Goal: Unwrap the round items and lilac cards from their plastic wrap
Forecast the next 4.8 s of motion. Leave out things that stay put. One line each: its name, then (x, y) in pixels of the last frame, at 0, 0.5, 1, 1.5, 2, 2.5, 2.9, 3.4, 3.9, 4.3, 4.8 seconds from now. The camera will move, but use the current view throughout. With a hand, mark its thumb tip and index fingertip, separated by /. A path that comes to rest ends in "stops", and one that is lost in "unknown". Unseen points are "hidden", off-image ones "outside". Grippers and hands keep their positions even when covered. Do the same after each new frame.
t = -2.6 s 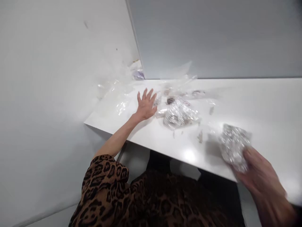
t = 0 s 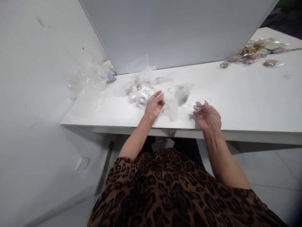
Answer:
clear plastic wrap: (179, 98) (191, 102) (186, 92) (179, 95) (183, 108) (199, 120) (183, 112) (177, 112) (179, 115) (183, 115) (183, 115)
left hand: (165, 94)/(162, 90) (176, 100)/(174, 89) (181, 90)/(177, 95) (172, 89)/(175, 88) (161, 89)/(162, 88) (196, 101)/(196, 100) (186, 97)/(179, 92) (176, 95)/(173, 89) (173, 91)/(176, 90) (185, 104)/(183, 101) (177, 102)/(176, 103)
right hand: (202, 99)/(203, 104) (214, 88)/(211, 96) (221, 65)/(216, 72) (192, 96)/(196, 98) (212, 76)/(218, 79) (195, 78)/(194, 83) (189, 95)/(190, 98) (186, 103)/(185, 103) (183, 106)/(183, 106) (191, 107)/(185, 109) (193, 107)/(192, 107)

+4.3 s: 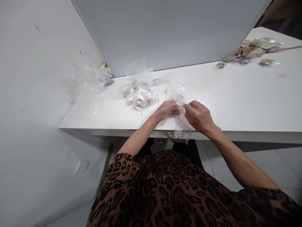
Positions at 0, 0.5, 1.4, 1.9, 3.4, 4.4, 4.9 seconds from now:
clear plastic wrap: (180, 117) (180, 117) (182, 116) (181, 119) (176, 119) (173, 115) (138, 103)
brown round item in a clear packet: hidden hidden (192, 93) (179, 102) (178, 104) (193, 98) (202, 93)
left hand: (181, 105)/(180, 103) (174, 104)/(173, 105) (164, 96)/(166, 98) (177, 93)/(176, 96) (160, 107)/(158, 100) (156, 105)/(150, 96) (120, 95)/(116, 87)
right hand: (187, 109)/(182, 110) (190, 109)/(189, 109) (190, 98)/(192, 98) (187, 98)/(189, 93) (206, 92)/(206, 84) unknown

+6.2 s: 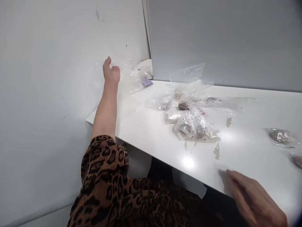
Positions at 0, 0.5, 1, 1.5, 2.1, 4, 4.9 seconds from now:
clear plastic wrap: (118, 73) (125, 80) stops
lilac cards: (146, 82) (146, 82) (161, 65) (257, 153) (286, 187) outside (299, 174)
clear plastic wrap: (145, 81) (145, 81) (167, 65) (266, 156) (301, 188) outside outside
left hand: (108, 59)/(109, 59) (154, 83)/(150, 80) (156, 68)/(154, 71) (262, 149)/(233, 149) (282, 185)/(268, 147) outside unknown

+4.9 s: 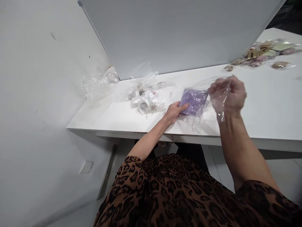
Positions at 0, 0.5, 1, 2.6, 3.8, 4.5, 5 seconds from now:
lilac cards: (186, 106) (184, 104) (186, 113) (187, 102) hidden (216, 100) (216, 100)
clear plastic wrap: (208, 100) (189, 109) (194, 119) (196, 115) (170, 119) (168, 120) (137, 107)
right hand: (225, 80)/(227, 85) (209, 89)/(213, 85) (219, 74)/(222, 82) (184, 101)/(187, 102) unknown

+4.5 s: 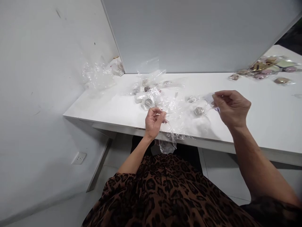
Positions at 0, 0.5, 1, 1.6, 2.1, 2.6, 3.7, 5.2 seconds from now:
clear plastic wrap: (178, 119) (147, 101) (76, 44) (89, 62) (99, 75) stops
clear plastic wrap: (167, 83) (167, 83) (167, 83) (167, 84) (179, 77) (193, 99) (178, 105) (172, 112)
golden-brown round item in a clear packet: hidden hidden hidden hidden hidden (180, 89) (180, 97) hidden
purple round item in a clear packet: hidden hidden hidden hidden hidden (193, 95) (184, 110) hidden
left hand: (166, 112)/(161, 111) (144, 96)/(142, 100) (94, 57)/(80, 44) unknown
right hand: (213, 96)/(214, 96) (184, 115)/(184, 106) (191, 110)/(192, 106) (174, 83)/(174, 84) (193, 74)/(193, 74) (203, 94)/(206, 100) (187, 108)/(190, 101) unknown

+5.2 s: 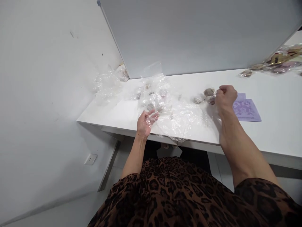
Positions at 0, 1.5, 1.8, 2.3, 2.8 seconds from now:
clear plastic wrap: (172, 117) hidden (102, 82) stops
plastic-wrapped bundle of round items in printed packets: (153, 106) (153, 106) (153, 106) (157, 107) (166, 115)

